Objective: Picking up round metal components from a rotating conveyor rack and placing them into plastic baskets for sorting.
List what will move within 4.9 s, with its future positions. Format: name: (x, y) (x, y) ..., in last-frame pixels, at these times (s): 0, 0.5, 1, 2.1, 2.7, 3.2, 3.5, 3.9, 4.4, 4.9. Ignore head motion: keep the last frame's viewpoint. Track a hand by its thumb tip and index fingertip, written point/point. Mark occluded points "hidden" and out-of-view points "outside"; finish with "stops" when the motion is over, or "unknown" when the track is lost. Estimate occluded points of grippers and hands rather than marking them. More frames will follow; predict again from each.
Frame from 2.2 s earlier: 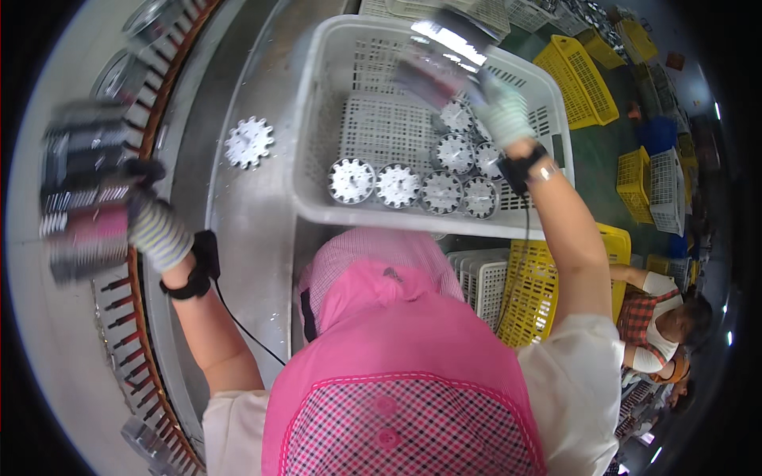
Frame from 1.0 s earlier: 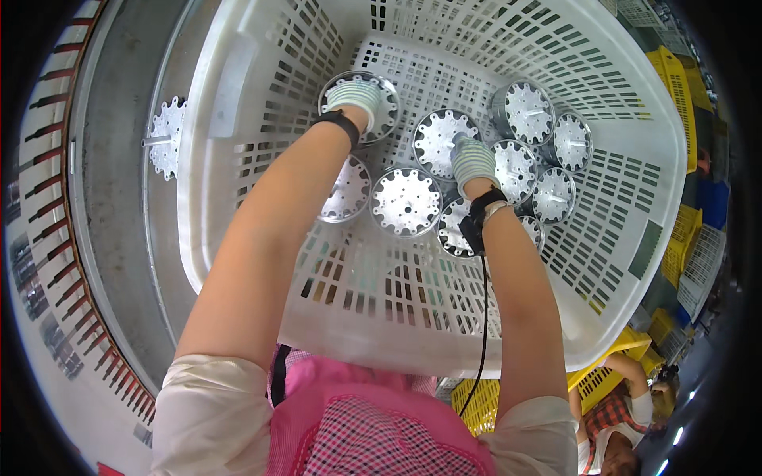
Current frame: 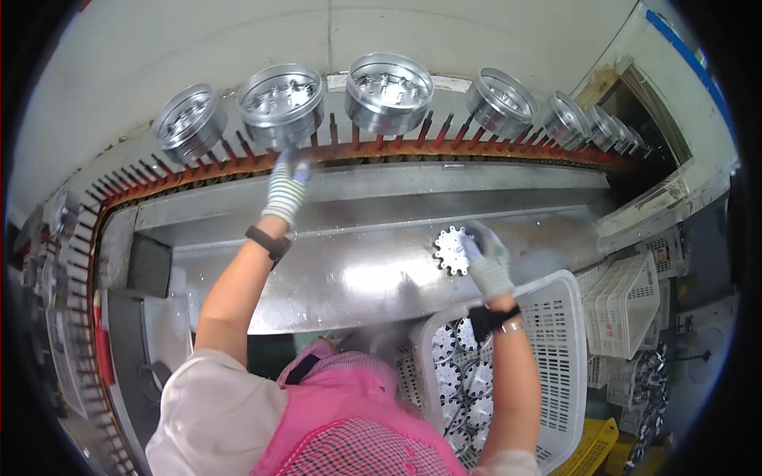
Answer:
round silver metal housing: (475, 336) (486, 338) (498, 339) stops
round silver metal housing: (480, 380) (491, 380) (502, 380) stops
round silver metal housing: (282, 105) (272, 113) (365, 42) (521, 320) (517, 311) (510, 306) (504, 296) (527, 309) stops
round silver metal housing: (388, 93) (388, 99) (517, 176) (535, 369) (528, 363) stops
left hand: (301, 162)/(292, 151) (287, 119)/(282, 108) (413, 84)/(419, 80) (534, 318)/(533, 318) (538, 320)/(537, 316) (518, 350)/(525, 353) (503, 339)/(511, 338) (507, 373)/(516, 372) (361, 187)/(364, 169) (414, 122)/(404, 108)
right hand: (466, 238)/(470, 223) (395, 118)/(417, 107) (525, 217)/(534, 207) (535, 378)/(540, 375) (516, 418)/(518, 415) outside outside outside (540, 297)/(542, 287) (506, 139)/(516, 138)

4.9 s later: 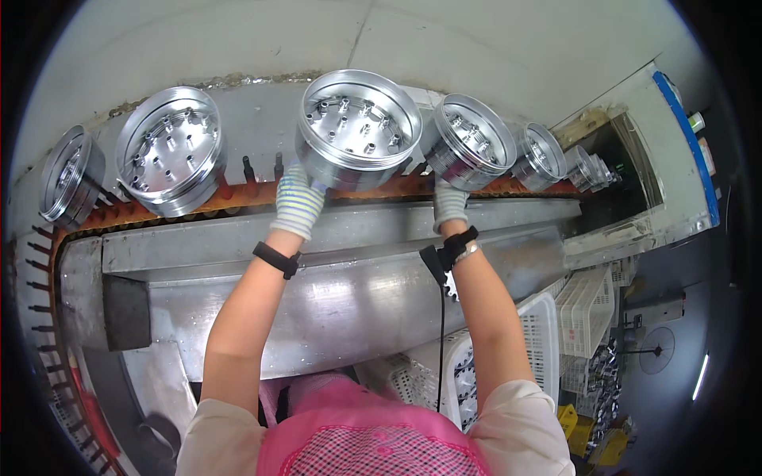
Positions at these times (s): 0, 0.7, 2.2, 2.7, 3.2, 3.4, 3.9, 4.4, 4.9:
round silver metal housing: (357, 129) (335, 101) (466, 398) (473, 403) hidden hidden hidden hidden (489, 379)
round silver metal housing: (470, 140) hidden (498, 442) (520, 429) hidden hidden hidden hidden (557, 399)
round silver metal housing: hidden hidden hidden hidden (518, 157) (518, 157) (511, 150) (519, 125) (602, 247)
round silver metal housing: hidden hidden hidden hidden (559, 175) (559, 175) (560, 167) (599, 207) (603, 366)
left hand: (322, 175)/(309, 154) (305, 105)/(312, 81) (490, 408)/(486, 405) (510, 395)/(507, 391) (479, 245)/(482, 232) (465, 194)/(462, 178) (500, 177)/(490, 160) (520, 140)/(516, 125) (595, 262)/(594, 256)
right hand: (433, 169)/(443, 162) (594, 255)/(596, 250) (489, 442)/(484, 443) (513, 425)/(511, 424) (523, 278)/(520, 273) (526, 211)/(531, 204) (539, 171)/(544, 168) (595, 230)/(600, 231) (587, 378)/(590, 373)

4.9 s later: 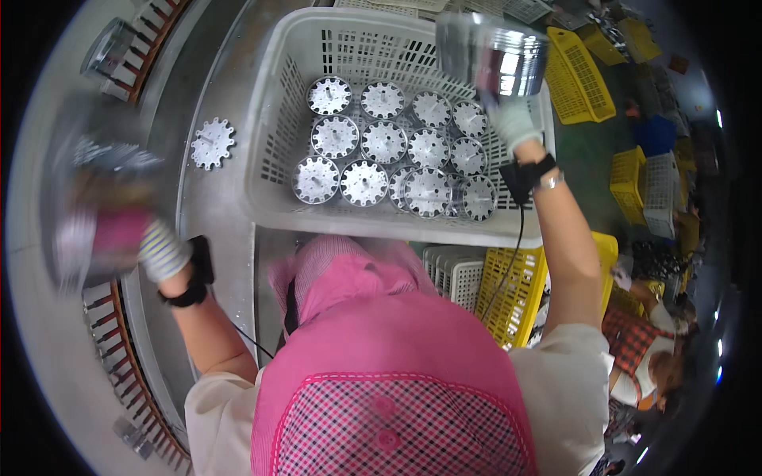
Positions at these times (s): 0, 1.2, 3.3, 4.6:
round silver metal housing: (101, 196) (299, 154) (323, 83) (323, 83)
round silver metal housing: (491, 54) (351, 164) (364, 95) (364, 95)
round silver metal housing: hidden hidden (342, 34) (422, 73)
left hand: (137, 183)/(135, 166) (298, 161)/(302, 153) (313, 58)/(313, 52) (409, 76)/(407, 72)
right hand: (489, 98)/(485, 83) (344, 149)/(345, 148) (454, 107)/(456, 107) (416, 95)/(412, 88)

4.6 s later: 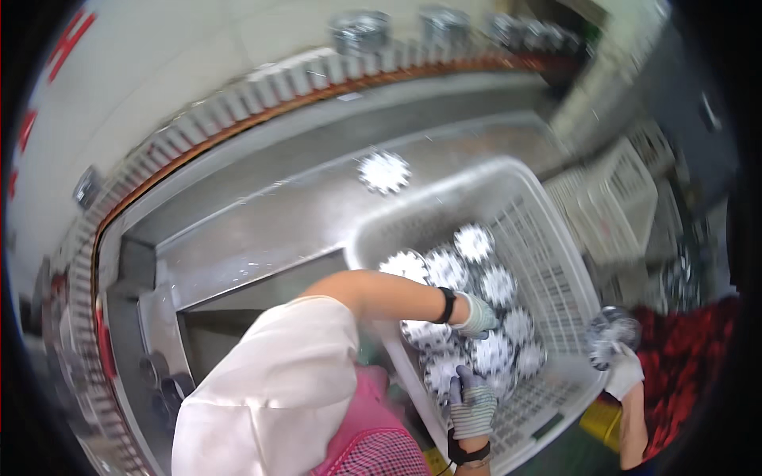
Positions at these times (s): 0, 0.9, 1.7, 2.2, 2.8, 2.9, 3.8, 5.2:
round silver metal housing: (489, 351) hidden (552, 304) stops
round silver metal housing: hidden hidden hidden hidden (339, 6) (339, 6) (304, 30) (308, 106)
round silver metal housing: hidden hidden hidden hidden outside outside outside (433, 32)
left hand: (482, 334)/(486, 323) (319, 85)/(313, 76) (326, 185)/(335, 182) (296, 305)/(300, 295) (245, 269)/(251, 258) (246, 250)/(252, 239) (310, 58)/(305, 50) (302, 163)/(299, 161)
right hand: (455, 381)/(459, 370) (399, 131)/(405, 135) (398, 305)/(412, 288) (413, 286)/(428, 274) (423, 290)/(436, 278) (417, 292)/(433, 279) (441, 163)/(442, 164) (462, 77)/(459, 49)

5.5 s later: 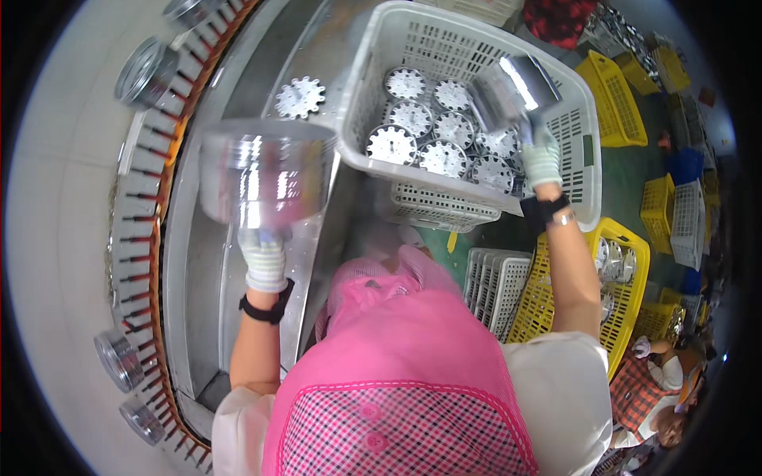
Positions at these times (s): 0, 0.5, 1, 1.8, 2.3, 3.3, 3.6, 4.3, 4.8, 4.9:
round silver metal housing: (267, 170) (400, 83) (387, 101) (373, 21) stops
round silver metal housing: (514, 93) (514, 120) (457, 104) (442, 94) hidden hidden hidden (418, 4) stops
round silver metal housing: hidden hidden hidden (209, 15) (209, 15) (166, 37) (180, 69) outside outside outside
round silver metal housing: hidden hidden hidden outside outside outside outside (462, 7) outside outside
left hand: (270, 214)/(275, 205) (406, 72)/(402, 71) (402, 84)/(399, 82) (291, 124)/(290, 111) (183, 115)/(177, 109) (171, 40)/(162, 49) (208, 86)/(207, 86) outside outside outside
right hand: (521, 120)/(525, 113) (524, 135)/(523, 126) (463, 105)/(461, 102) (418, 89)/(423, 85) (284, 59)/(283, 56) outside outside (475, 21)/(479, 22) (470, 11)/(472, 9) (471, 7)/(472, 4)

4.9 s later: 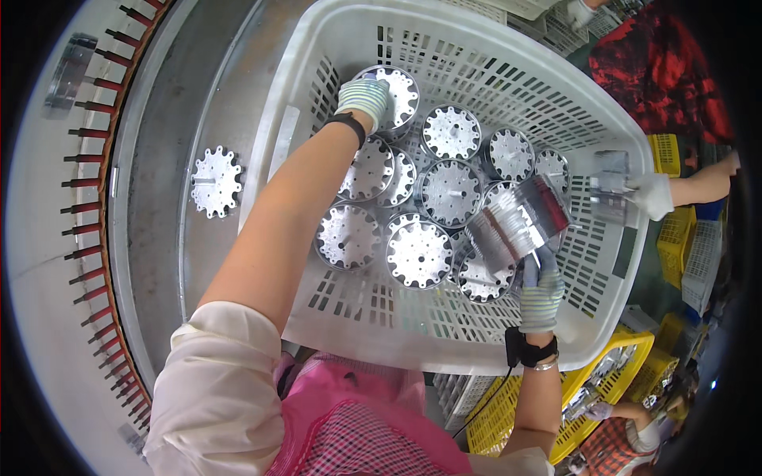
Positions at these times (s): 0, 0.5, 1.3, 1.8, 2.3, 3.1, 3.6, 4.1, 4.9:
round silver metal housing: (385, 100) (392, 91) (383, 100) (382, 90) (366, 69) stops
round silver metal housing: (517, 224) (485, 106) (441, 98) stops
round silver metal housing: hidden hidden hidden hidden (57, 146) (57, 146) (57, 120) hidden (294, 129)
left hand: (376, 94)/(378, 88) (364, 203)/(373, 178) (213, 313)/(207, 288) (212, 308)/(208, 287) (115, 263)/(104, 253) (97, 197)/(84, 184) (89, 125)/(82, 126) (58, 153)/(64, 143) (179, 263)/(191, 243)
right hand: (534, 259)/(539, 246) (500, 111)/(499, 107) (410, 89)/(421, 93) (401, 98)/(405, 98) (334, 115)/(340, 93) (281, 274)/(257, 254) (264, 270)/(254, 227) (216, 250)/(218, 200) (341, 141)/(352, 139)

